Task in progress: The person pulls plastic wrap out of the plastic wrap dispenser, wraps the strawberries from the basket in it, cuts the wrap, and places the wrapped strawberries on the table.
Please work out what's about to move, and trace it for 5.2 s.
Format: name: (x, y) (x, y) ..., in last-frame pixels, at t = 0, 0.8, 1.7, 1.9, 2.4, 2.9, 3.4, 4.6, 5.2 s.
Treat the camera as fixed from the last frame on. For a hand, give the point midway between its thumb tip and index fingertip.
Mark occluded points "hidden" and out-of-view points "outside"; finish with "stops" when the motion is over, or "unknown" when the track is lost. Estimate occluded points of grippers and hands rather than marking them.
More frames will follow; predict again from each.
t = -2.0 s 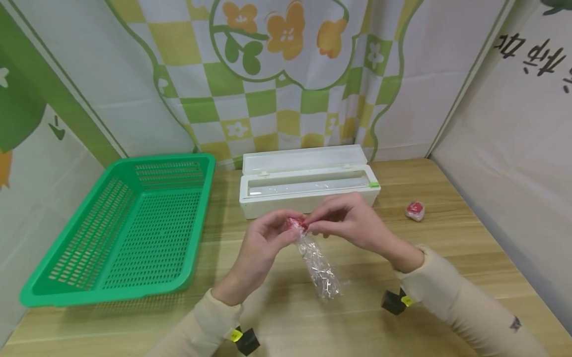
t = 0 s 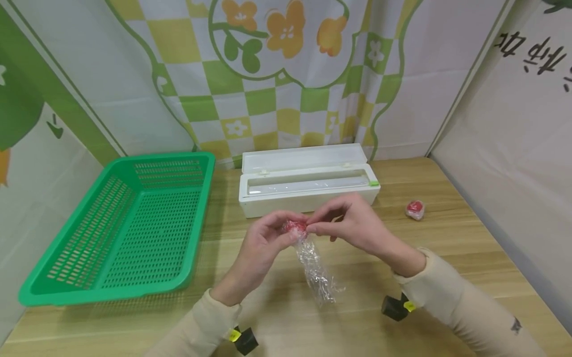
red strawberry in clear plastic wrap: (297, 229) (292, 224) (299, 236) (302, 242) (303, 244) (301, 239) (302, 236) (299, 226) (299, 225)
left hand: (294, 225) (289, 220) (299, 233) (301, 237) (295, 236) (302, 239) (303, 234) (298, 223) (295, 221)
right hand: (300, 226) (304, 246) (301, 243) (304, 236) (304, 228) (303, 230) (305, 228) (303, 224) (304, 222)

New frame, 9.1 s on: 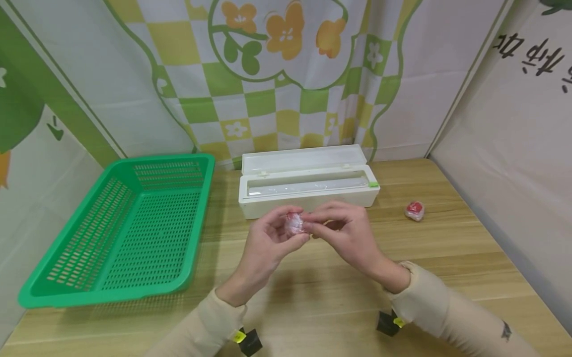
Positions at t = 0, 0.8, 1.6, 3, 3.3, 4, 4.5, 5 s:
red strawberry in clear plastic wrap: (294, 222) (295, 224) (297, 223) (298, 222) (300, 222) (304, 224) (307, 221) (320, 218)
right hand: (296, 222) (297, 224) (299, 224) (298, 224) (298, 224) (299, 230) (303, 225) (313, 220)

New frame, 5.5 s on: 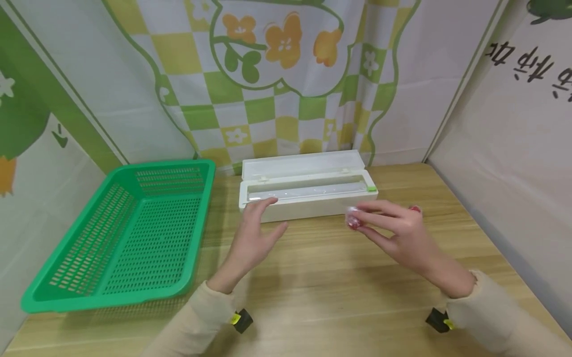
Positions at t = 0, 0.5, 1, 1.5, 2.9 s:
red strawberry in clear plastic wrap: (354, 218) (402, 218) (428, 232) (428, 232) (421, 238)
left hand: (275, 211) (262, 213) (259, 213) stops
right hand: (346, 221) (392, 220) (410, 232) (414, 235) (408, 236)

